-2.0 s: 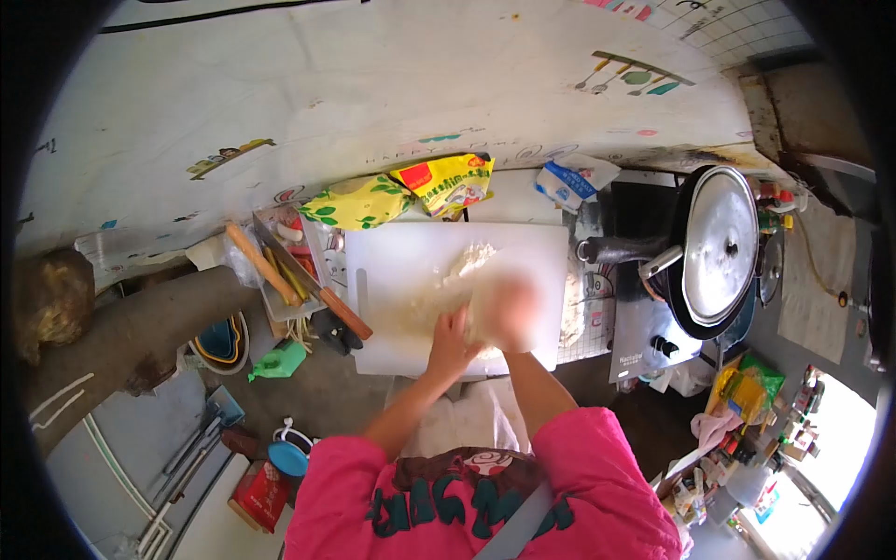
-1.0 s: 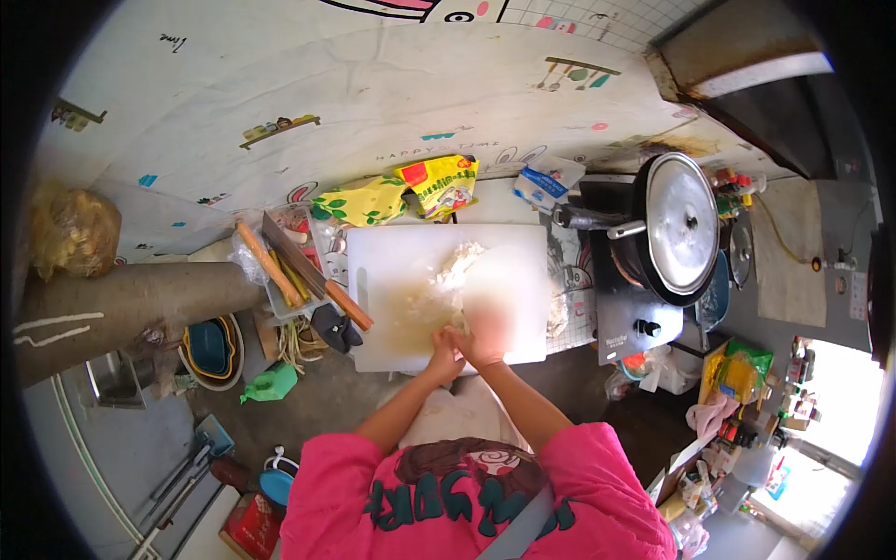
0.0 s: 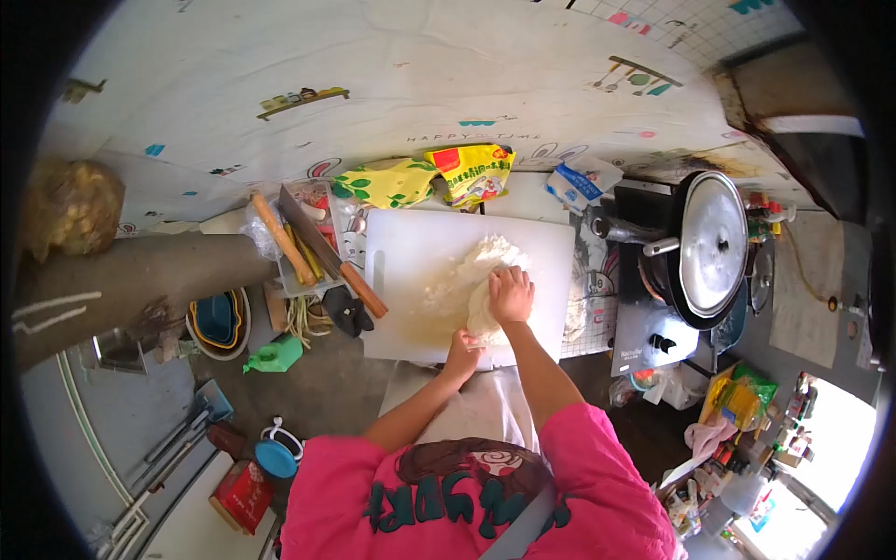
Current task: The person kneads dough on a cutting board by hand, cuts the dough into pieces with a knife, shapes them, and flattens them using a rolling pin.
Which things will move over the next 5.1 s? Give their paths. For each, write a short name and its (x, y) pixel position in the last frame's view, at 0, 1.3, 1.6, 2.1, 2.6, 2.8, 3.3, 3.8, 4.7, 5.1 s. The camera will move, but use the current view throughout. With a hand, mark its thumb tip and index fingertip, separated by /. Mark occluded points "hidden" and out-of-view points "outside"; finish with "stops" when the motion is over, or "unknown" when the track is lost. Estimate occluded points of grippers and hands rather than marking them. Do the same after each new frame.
large lump of dough: (484, 308) (483, 296) (494, 297) (509, 303) (491, 321) (483, 308) (480, 313) (479, 308) (467, 311) (467, 311)
left hand: (477, 349)/(469, 330) (475, 326)/(465, 286) (467, 319)/(454, 280) (497, 319)/(497, 286) (484, 346)/(474, 306) (475, 333)/(459, 292) (475, 363)/(471, 320) (473, 349)/(477, 307) (363, 308)/(356, 290) (341, 306)/(334, 286)
right hand: (493, 276)/(498, 274) (488, 275)/(497, 271) (508, 268)/(506, 263) (505, 323)/(537, 308) (504, 334)/(520, 307) (499, 324)/(509, 293) (497, 324)/(505, 295) (501, 322)/(505, 295) (353, 298)/(367, 288) (368, 312)/(383, 308)

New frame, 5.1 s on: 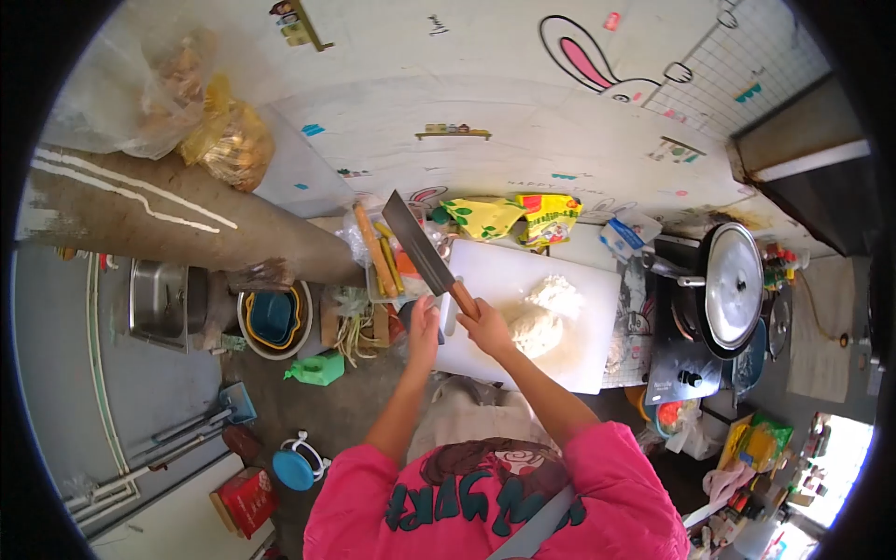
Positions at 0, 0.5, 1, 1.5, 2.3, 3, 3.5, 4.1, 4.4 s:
cleaver with wooden handle: (426, 256) (535, 328) (562, 337) (562, 345) (539, 323) (603, 322) (596, 325) stops
large lump of dough: (536, 332) (541, 332) (546, 332) (540, 330) (542, 336) (535, 356) (525, 353) (494, 336) (493, 331)
left hand: (434, 309)/(425, 294) (509, 318)/(512, 313) (536, 333)/(522, 307) (534, 337)/(524, 310) (538, 356)/(539, 335) (526, 368)/(518, 339) (520, 365)/(510, 342) (491, 352)/(475, 332) (489, 346)/(471, 327)
right hand: (458, 317)/(469, 316) (575, 376)/(582, 365) (585, 383)/(586, 364) (580, 382)/(579, 368) (564, 360)/(562, 350) (595, 363)/(614, 346) (569, 335)/(577, 316) (508, 309)/(509, 289) (544, 322)/(551, 303)

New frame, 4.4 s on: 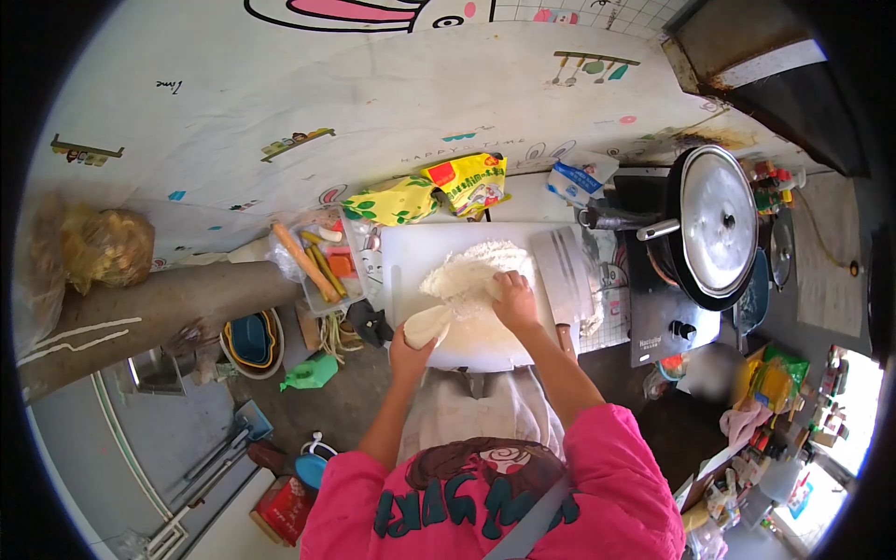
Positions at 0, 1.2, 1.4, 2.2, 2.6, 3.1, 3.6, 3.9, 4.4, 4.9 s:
large lump of dough: (427, 326) (436, 313) (471, 290) (464, 312) (460, 296) (492, 295) (502, 290) stops
small dough piece, rounded: (496, 291) (511, 300) (524, 298) (523, 297) (525, 296) (526, 302) (531, 332) (497, 325) (475, 328) (480, 329)
left hand: (434, 338)/(413, 320) (442, 320)/(419, 300) (470, 287)/(453, 264) (453, 313)/(433, 299) (448, 292)/(435, 277) (478, 290)/(467, 284) (491, 319)/(479, 312) (503, 329)/(496, 311) (472, 341)/(467, 312) (487, 304)/(462, 284)
right hand: (494, 298)/(497, 275) (515, 291)/(517, 272) (523, 312)/(539, 289) (517, 312)/(537, 293) (518, 313)/(537, 293) (520, 314)/(538, 295) (528, 338)/(526, 320) (489, 352)/(505, 313) (553, 334)/(576, 313) (560, 342)/(578, 313)

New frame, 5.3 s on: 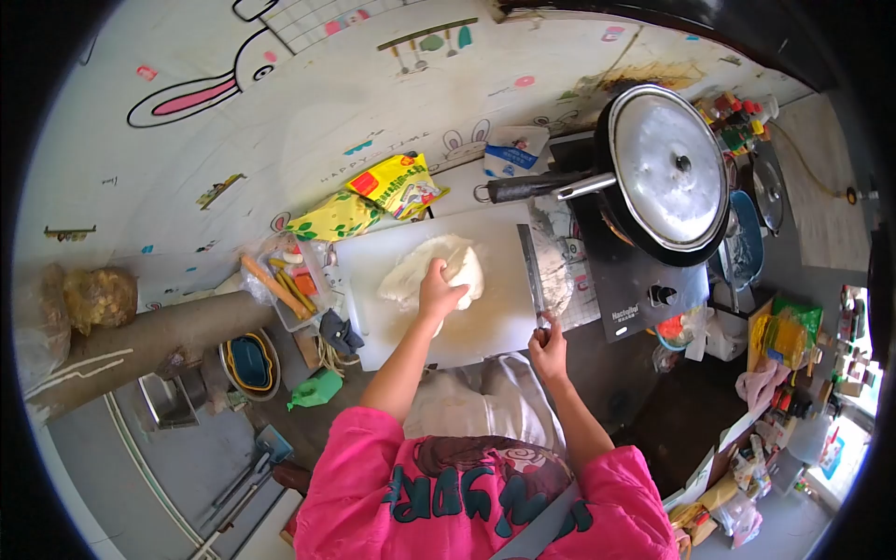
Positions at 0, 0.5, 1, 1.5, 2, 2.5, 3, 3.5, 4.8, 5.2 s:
cleaver with wooden handle: (533, 280) (530, 299) (451, 340) (458, 347) (453, 342) (446, 334) (439, 320) (485, 318) (537, 269) (532, 257)
large lump of dough: (459, 273) (484, 253) stops
small dough piece, rounded: (437, 325) (437, 325) (429, 312) stops
left hand: (469, 286)/(443, 264) (444, 286)/(431, 263) (431, 330)/(418, 314) (429, 329)/(415, 317) (424, 336)/(416, 322) (423, 336)/(418, 324) (413, 339)/(409, 330) (421, 352)/(411, 329) (429, 340)/(412, 311) (426, 341)/(411, 312)
right hand: (535, 339)/(544, 315) (532, 352)/(539, 329) (486, 385)/(481, 361) (491, 387)/(484, 364) (485, 381)/(482, 361) (476, 369)/(475, 351) (467, 357)/(465, 338) (492, 359)/(496, 335) (522, 327)/(532, 301) (514, 312)/(514, 285)

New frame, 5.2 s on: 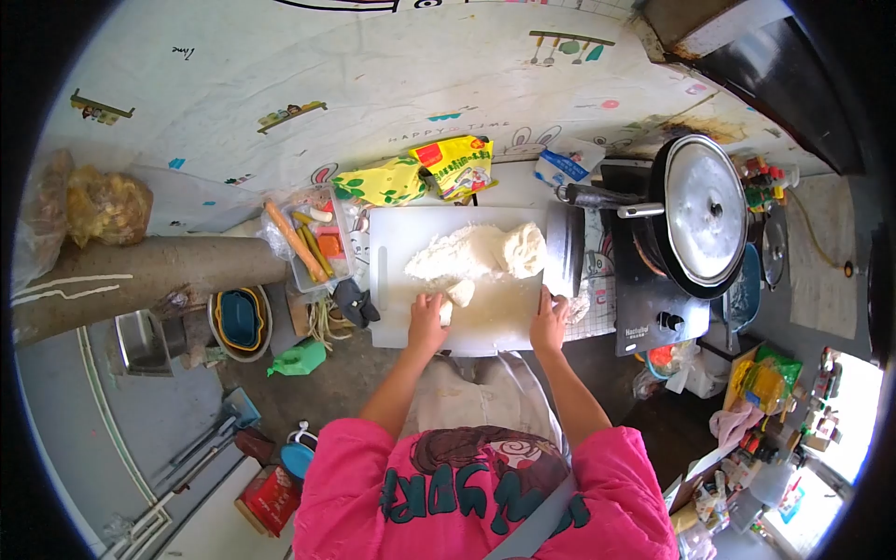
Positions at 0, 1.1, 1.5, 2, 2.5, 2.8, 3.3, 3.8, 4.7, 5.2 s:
small dough piece, rounded: (461, 293) (453, 266) (455, 284) (447, 262) (473, 300) (454, 310) hidden hidden (476, 302) (468, 296)
small dough piece, wedge-shaped: (445, 312) (425, 269) (429, 280) (427, 263) stops
left hand: (448, 326)/(440, 294) (430, 284)/(419, 256) (428, 301)/(434, 286) (435, 278)/(426, 250) (435, 314)/(435, 296) (439, 284)/(464, 289) (462, 288)/(487, 281) (447, 281)/(483, 274) (456, 283)/(468, 284) (467, 301)/(468, 287)
right hand: (539, 312)/(545, 286) (458, 278)/(459, 259) (463, 298)/(459, 275) (452, 275)/(447, 259) (467, 309)/(475, 290) (445, 321)/(456, 301) (428, 334)/(418, 295) (430, 324)/(423, 287) (465, 307)/(478, 286) (530, 256)/(551, 241)

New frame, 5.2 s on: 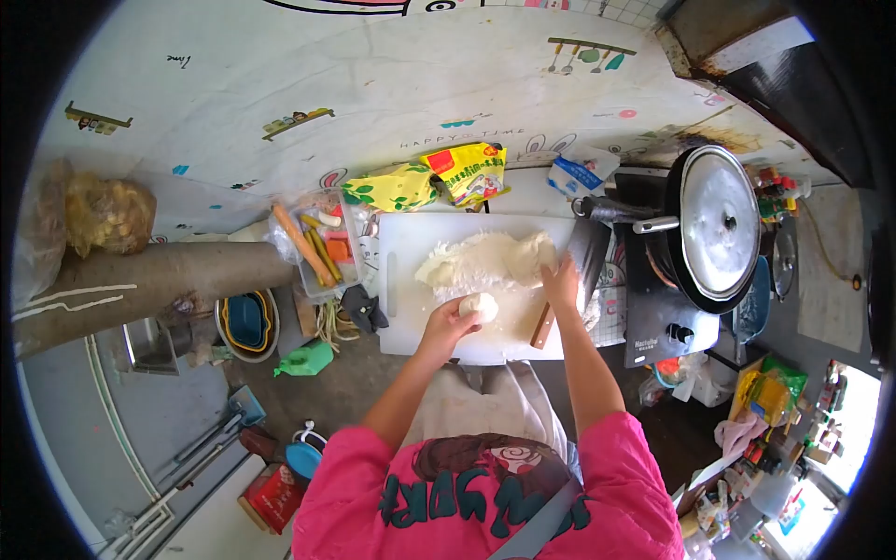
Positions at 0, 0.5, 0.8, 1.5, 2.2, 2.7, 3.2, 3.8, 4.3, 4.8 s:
large lump of dough: (532, 259) (529, 262) (515, 256) (511, 247) (519, 248) stops
small dough piece, rounded: (479, 308) (501, 477) (502, 463) (488, 323) (484, 298) (483, 295) (494, 303) (473, 272) (480, 307) (491, 308)
left hand: (477, 313)/(479, 298) (488, 517)/(516, 446) (472, 494)/(514, 423) (487, 332)/(485, 304) (469, 330)/(468, 304) (492, 315)/(496, 283) (488, 317)/(492, 289) (450, 305)/(440, 276) (453, 307)/(452, 279) (481, 334)/(488, 304)
right hand: (541, 266)/(563, 251) (536, 264)/(555, 246) (522, 256)/(529, 237) (509, 274)/(511, 235) (505, 319)/(498, 311) (526, 319)/(521, 308) (543, 322)/(555, 296) (475, 279)/(469, 259) (488, 328)/(488, 304) (499, 326)/(499, 303)

